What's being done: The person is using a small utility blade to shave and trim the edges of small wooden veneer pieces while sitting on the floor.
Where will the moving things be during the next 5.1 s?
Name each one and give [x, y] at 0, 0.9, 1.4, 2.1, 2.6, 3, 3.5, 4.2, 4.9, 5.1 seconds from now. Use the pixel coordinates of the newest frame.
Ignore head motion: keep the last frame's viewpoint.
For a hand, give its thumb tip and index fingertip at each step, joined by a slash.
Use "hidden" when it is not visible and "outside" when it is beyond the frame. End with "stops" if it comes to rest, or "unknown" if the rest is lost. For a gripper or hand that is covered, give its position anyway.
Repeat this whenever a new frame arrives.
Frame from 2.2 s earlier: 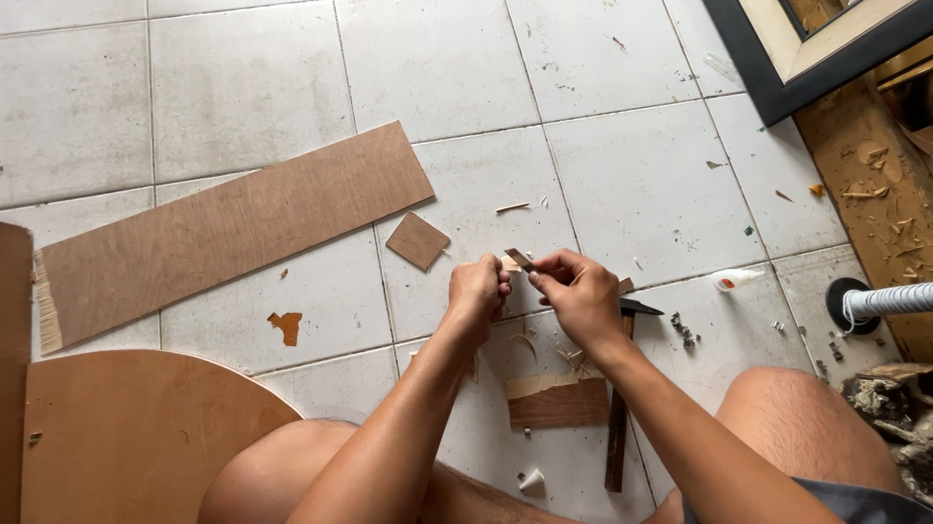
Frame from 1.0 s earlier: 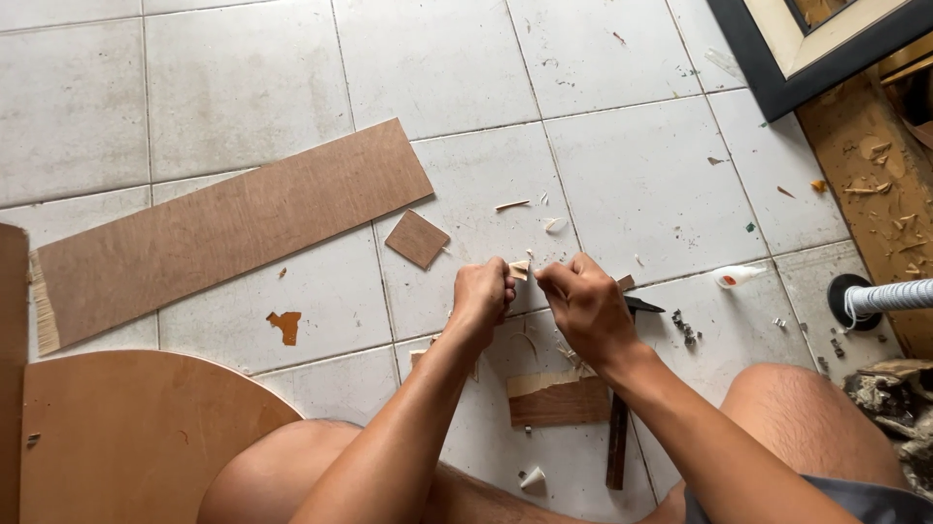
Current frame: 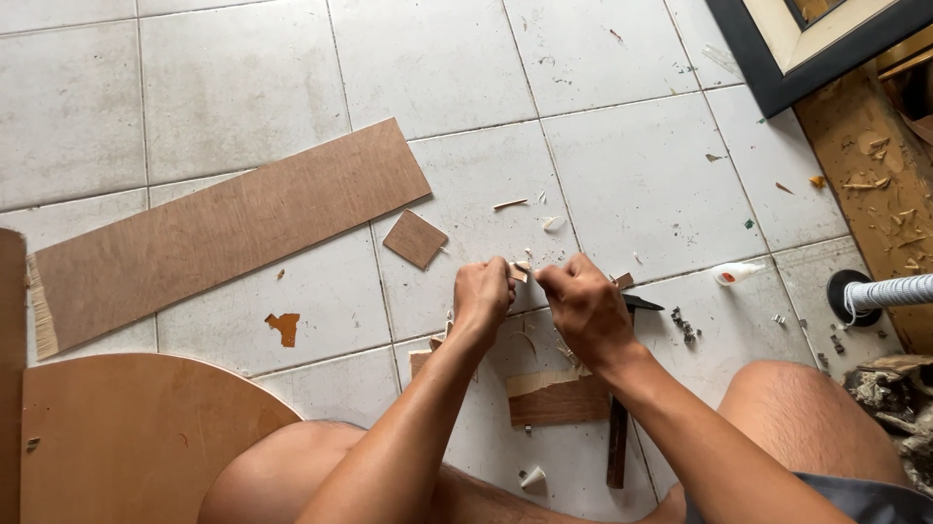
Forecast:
small utility blade: [531, 272] [547, 249] [526, 261] [524, 271] [521, 274] [520, 277] [524, 274] [522, 277] [520, 276] [514, 274]
triangular veneer piece: [516, 272] [508, 242] [521, 271] [508, 272] [498, 265] [498, 267] stops
left hand: [501, 272]/[512, 285] [498, 244]/[506, 258] [518, 268]/[514, 278] [501, 272]/[512, 284] [487, 266]/[503, 278] stops
right hand: [542, 277]/[541, 291] [555, 267]/[552, 255] [538, 268]/[531, 261] [538, 284]/[529, 275] [540, 282]/[533, 290] [535, 285]/[531, 295] [536, 281]/[535, 290] [533, 288]/[533, 292] [532, 287]/[529, 292] [524, 281]/[519, 288]

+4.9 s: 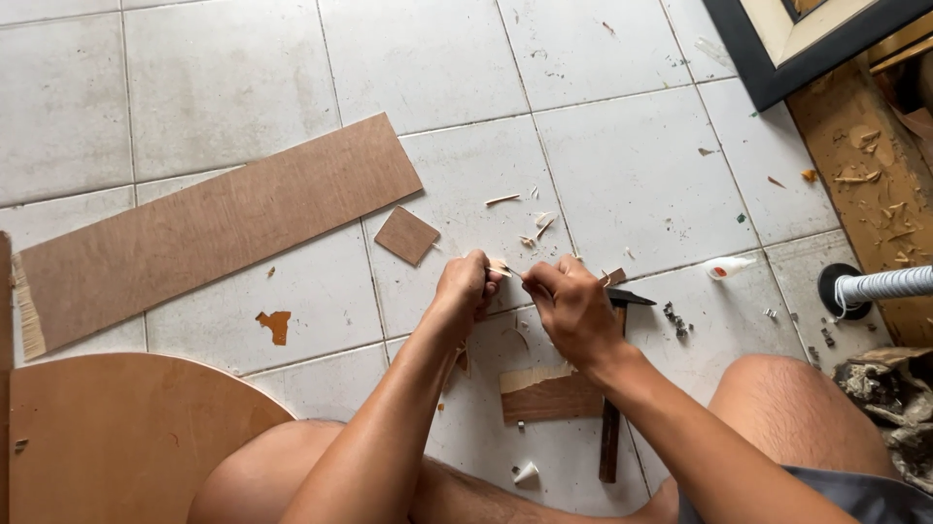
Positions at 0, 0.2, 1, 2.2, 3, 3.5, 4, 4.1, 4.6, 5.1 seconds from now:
small utility blade: [515, 272] [508, 270] [497, 258] [542, 288] [551, 274] [562, 264] [564, 257] [561, 255] [561, 254] [572, 247]
triangular veneer piece: [497, 268] [497, 270] [496, 269] [478, 300] [480, 340] [451, 337] stops
small brown veneer piece: [407, 236] [407, 236] [407, 236] [407, 236] [407, 236] [407, 236] [411, 221] [412, 224] [470, 291] [473, 187]
left hand: [483, 264]/[498, 279] [484, 265]/[498, 280] [482, 264]/[495, 280] [475, 312]/[461, 312] [484, 318]/[477, 317] [452, 305]/[448, 300] [413, 231]/[379, 196] [410, 236]/[379, 200] [462, 281]/[459, 273] [465, 178]/[466, 169]
right hand: [527, 283]/[524, 288] [519, 277]/[514, 284] [508, 267]/[501, 272] [545, 309]/[549, 297] [558, 288]/[560, 274] [557, 277]/[561, 271] [558, 267]/[562, 269] [556, 266]/[561, 267] [557, 265]/[559, 267] [568, 257]/[568, 260]

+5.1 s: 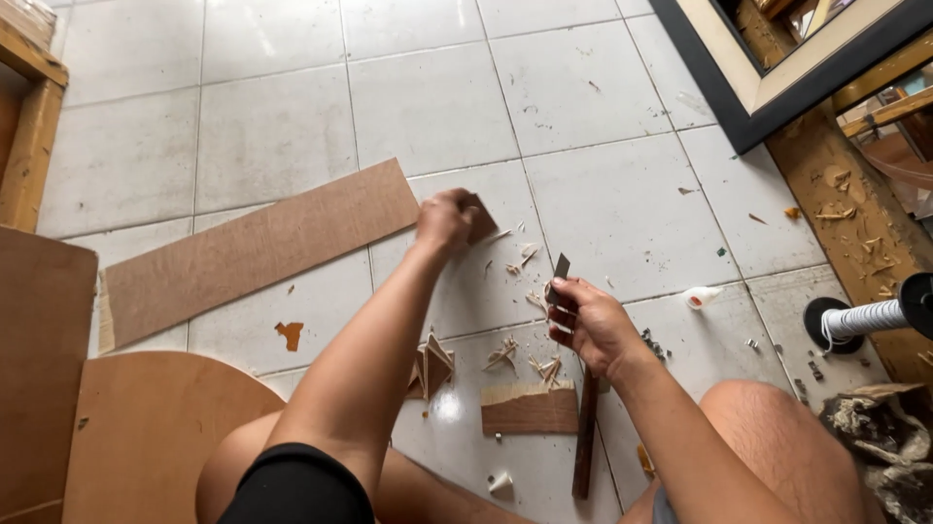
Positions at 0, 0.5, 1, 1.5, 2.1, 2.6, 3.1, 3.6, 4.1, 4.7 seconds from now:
small utility blade: [560, 272] [567, 263] [562, 270] [517, 285] [472, 228] [464, 236] [491, 290] [492, 243] [484, 232] [469, 227]
small brown veneer piece: [477, 220] [486, 190] [457, 271] [456, 258] [466, 248] [457, 249] [472, 251] [458, 244] [471, 253] [469, 250]
left hand: [473, 212]/[475, 205] [485, 184]/[484, 175] [446, 266]/[447, 255] [459, 258]/[454, 237] [465, 265]/[469, 264] [469, 265]/[464, 266] [468, 262]/[464, 263] [453, 239]/[457, 250] [466, 267]/[472, 266] [478, 269]/[474, 265]
right hand: [555, 282]/[556, 284] [564, 271]/[567, 274] [561, 273]/[561, 284] [523, 290]/[522, 310] [481, 238]/[492, 245] [478, 240]/[484, 243] [495, 301]/[506, 304] [501, 252]/[513, 271] [491, 248]/[502, 252] [480, 231]/[489, 237]

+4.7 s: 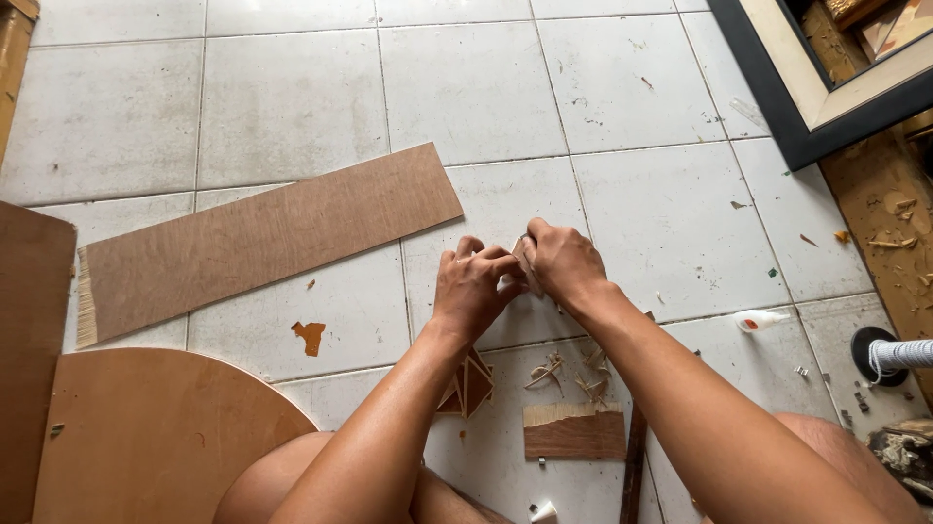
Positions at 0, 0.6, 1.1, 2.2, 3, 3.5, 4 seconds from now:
small utility blade: [523, 240] [531, 269] [538, 293] [573, 339] [573, 339] [567, 333] [583, 303]
small brown veneer piece: [526, 268] [523, 265] [531, 265] [545, 270] [552, 263] [530, 258] [529, 278]
triangular veneer offcut: hidden hidden hidden [559, 278] [601, 262] [610, 267] [610, 267]
left hand: [521, 283]/[517, 278] [521, 284]/[515, 279] [526, 281]/[516, 277] [550, 271]/[548, 273] [553, 266]/[541, 251] [529, 287]/[526, 278] [526, 282]/[525, 274]
right hand: [527, 241]/[533, 247] [527, 239]/[534, 246] [536, 293]/[543, 301] [566, 277]/[558, 277] [575, 288]/[576, 277] [563, 359]/[573, 333] [581, 313]/[579, 302]

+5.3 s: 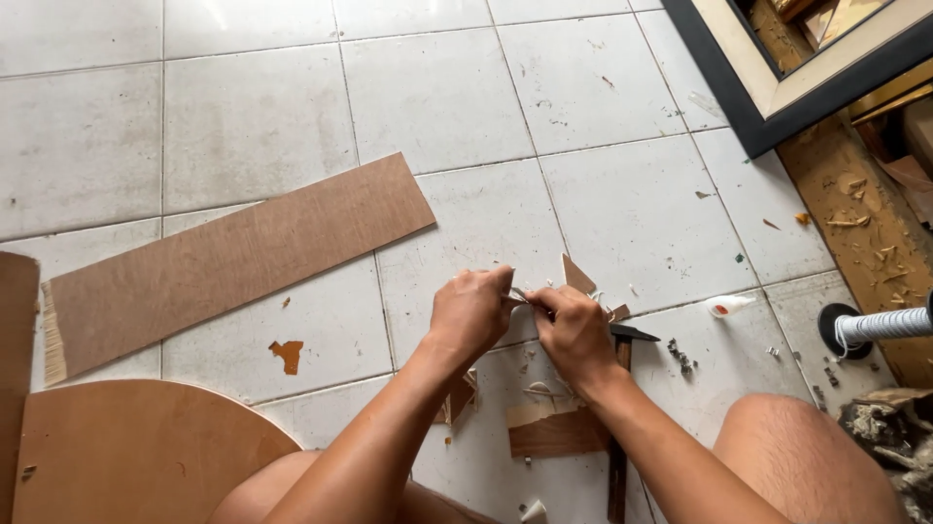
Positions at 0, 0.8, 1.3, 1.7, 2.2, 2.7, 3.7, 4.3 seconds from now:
small utility blade: [522, 295] [532, 293] [527, 294] [513, 287] [521, 289] [501, 269] [512, 297] [506, 297]
small brown veneer piece: [512, 298] [506, 283] [503, 280] [504, 282] [504, 282] [503, 285] [487, 285] [488, 284]
left hand: [503, 300]/[502, 296] [493, 285]/[494, 297] [493, 285]/[494, 296] [493, 285]/[493, 297] [492, 286]/[492, 298] [493, 286]/[485, 297] [473, 286]/[488, 298] [474, 286]/[490, 297]
right hand: [535, 304]/[526, 299] [541, 295]/[533, 298] [536, 299]/[532, 308] [527, 288]/[522, 300] [529, 290]/[526, 299] [517, 276]/[513, 279] [530, 306]/[520, 306] [519, 300]/[514, 309]

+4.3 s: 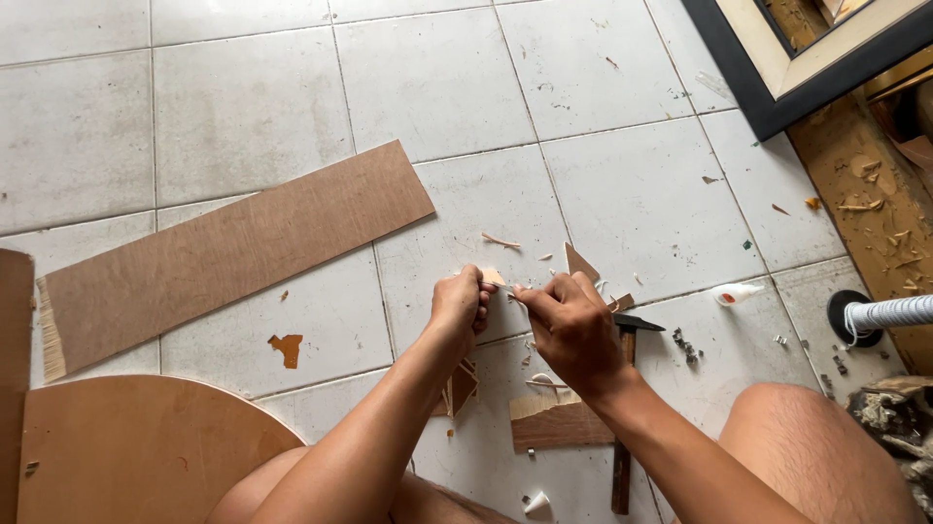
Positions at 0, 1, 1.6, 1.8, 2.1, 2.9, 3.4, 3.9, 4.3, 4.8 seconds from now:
small utility blade: [510, 293] [512, 288] [507, 281] [504, 281] [507, 282] [513, 284] [509, 270] [498, 271] [483, 267] [541, 296]
small brown veneer piece: [491, 277] [491, 275] [490, 274] [488, 273] [487, 277] [489, 275] [490, 275] [488, 277] [487, 279] [468, 270]
left hand: [477, 279]/[494, 290] [475, 275]/[494, 290] [474, 274]/[494, 288] [473, 275]/[493, 288] [473, 275]/[492, 288] [475, 274]/[492, 289] [472, 275]/[490, 290] [473, 276]/[489, 292] [472, 274]/[487, 289] [469, 260]/[472, 289]
right hand: [524, 295]/[519, 304] [527, 291]/[522, 298] [525, 282]/[511, 286] [522, 284]/[511, 288] [524, 290]/[513, 290] [522, 286]/[520, 295] [520, 278]/[517, 280] [510, 283]/[506, 290] [501, 268]/[492, 275] [557, 306]/[551, 291]

